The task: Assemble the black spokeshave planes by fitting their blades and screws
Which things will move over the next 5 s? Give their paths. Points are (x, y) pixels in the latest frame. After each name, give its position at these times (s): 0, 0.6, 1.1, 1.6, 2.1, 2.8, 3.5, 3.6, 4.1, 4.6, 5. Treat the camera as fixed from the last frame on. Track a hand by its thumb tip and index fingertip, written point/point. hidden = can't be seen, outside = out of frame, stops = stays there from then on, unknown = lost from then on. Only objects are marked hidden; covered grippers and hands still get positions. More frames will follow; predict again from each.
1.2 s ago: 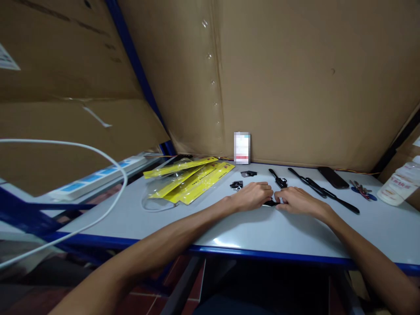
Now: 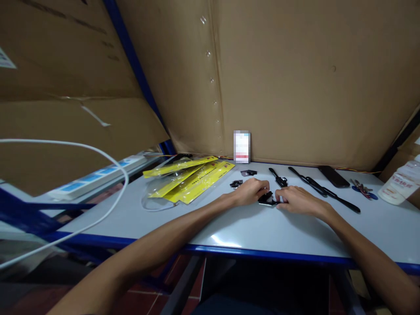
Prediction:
right hand: (279, 206)/(278, 203) (276, 206)/(271, 198) (275, 205)/(273, 201) (277, 206)/(277, 204) (277, 207)/(277, 204) (277, 206)/(278, 205) (277, 206)/(278, 205) (277, 207)/(278, 205) (270, 208)/(271, 200) (268, 205)/(271, 199) (273, 207)/(272, 201)

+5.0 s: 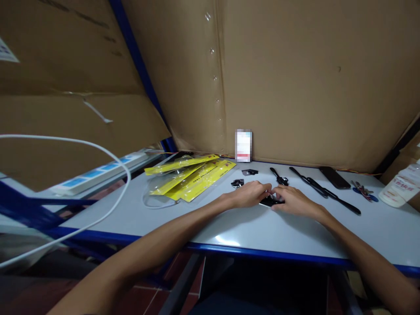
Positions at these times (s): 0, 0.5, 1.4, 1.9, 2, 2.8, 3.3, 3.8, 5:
left hand: (267, 194)/(267, 197) (264, 194)/(265, 198) (267, 193)/(267, 197) (268, 194)/(270, 198) (264, 193)/(272, 193) (257, 192)/(274, 193) (257, 189)/(275, 182) (258, 190)/(278, 180) (258, 189)/(271, 185)

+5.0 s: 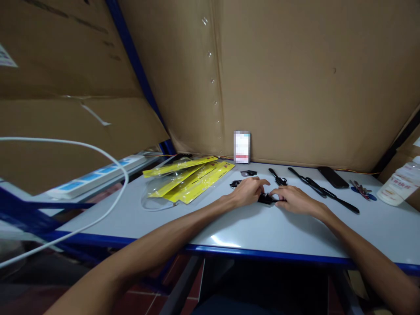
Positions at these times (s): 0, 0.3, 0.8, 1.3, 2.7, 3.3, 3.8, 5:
black spokeshave plane: (268, 199) (268, 200) (267, 200) (267, 201) (267, 201) (268, 202) (268, 200) (273, 189)
left hand: (256, 190)/(270, 186) (261, 193)/(269, 192) (255, 190)/(267, 191) (257, 190)/(269, 195) (256, 190)/(266, 195) (264, 197)/(264, 196) (261, 195)/(263, 199) (246, 168)/(252, 166)

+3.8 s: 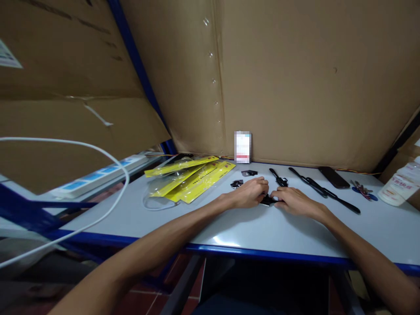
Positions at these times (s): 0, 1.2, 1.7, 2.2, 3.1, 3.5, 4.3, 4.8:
black spokeshave plane: (269, 200) (273, 189) (274, 190) (280, 193) stops
black spokeshave plane: (328, 192) (328, 192) (332, 191) (328, 179) (281, 203) (281, 203) (281, 203) (275, 200)
flat steel blade: (245, 173) hidden hidden hidden hidden hidden (248, 170) (265, 189)
left hand: (261, 194)/(264, 198) (247, 168)/(253, 166) (263, 193)/(273, 180) (270, 189)/(280, 176) (247, 175)/(245, 174) (243, 171)/(248, 168) (248, 168)/(247, 171) (265, 189)/(266, 182)

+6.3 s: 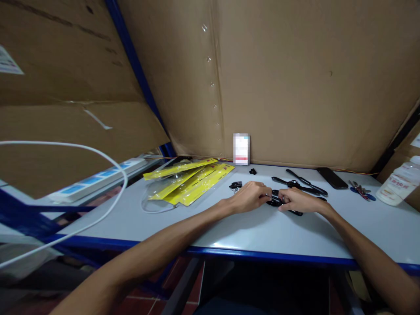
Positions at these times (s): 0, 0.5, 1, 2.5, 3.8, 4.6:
flat steel blade: (273, 197) (273, 198) (275, 198) hidden (273, 206) (273, 207)
left hand: (268, 197)/(268, 201) (263, 200)/(265, 203) (271, 206)/(270, 204) (274, 209)/(273, 207) (271, 211)/(270, 199) (268, 189)/(268, 183)

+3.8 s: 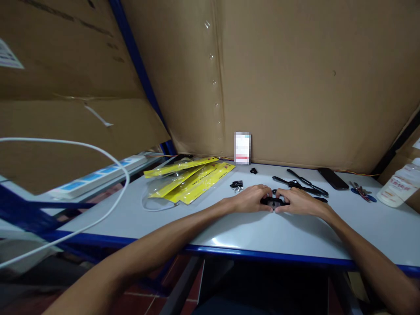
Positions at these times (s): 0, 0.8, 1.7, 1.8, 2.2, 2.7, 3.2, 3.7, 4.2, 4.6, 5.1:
black cap iron with screw: (253, 171) (253, 171) (253, 171) (253, 171) (256, 185) (256, 190) (262, 184) (274, 198) (275, 200) (275, 201) (273, 195)
left hand: (272, 211)/(271, 199) (269, 189)/(269, 182) (246, 174)/(250, 168) (252, 178)/(255, 167) (253, 184)/(264, 176) (253, 189)/(255, 189) (261, 183)/(258, 186) (273, 204)/(272, 203) (273, 204)/(273, 202) (273, 203)/(275, 201) (269, 202)/(270, 197)

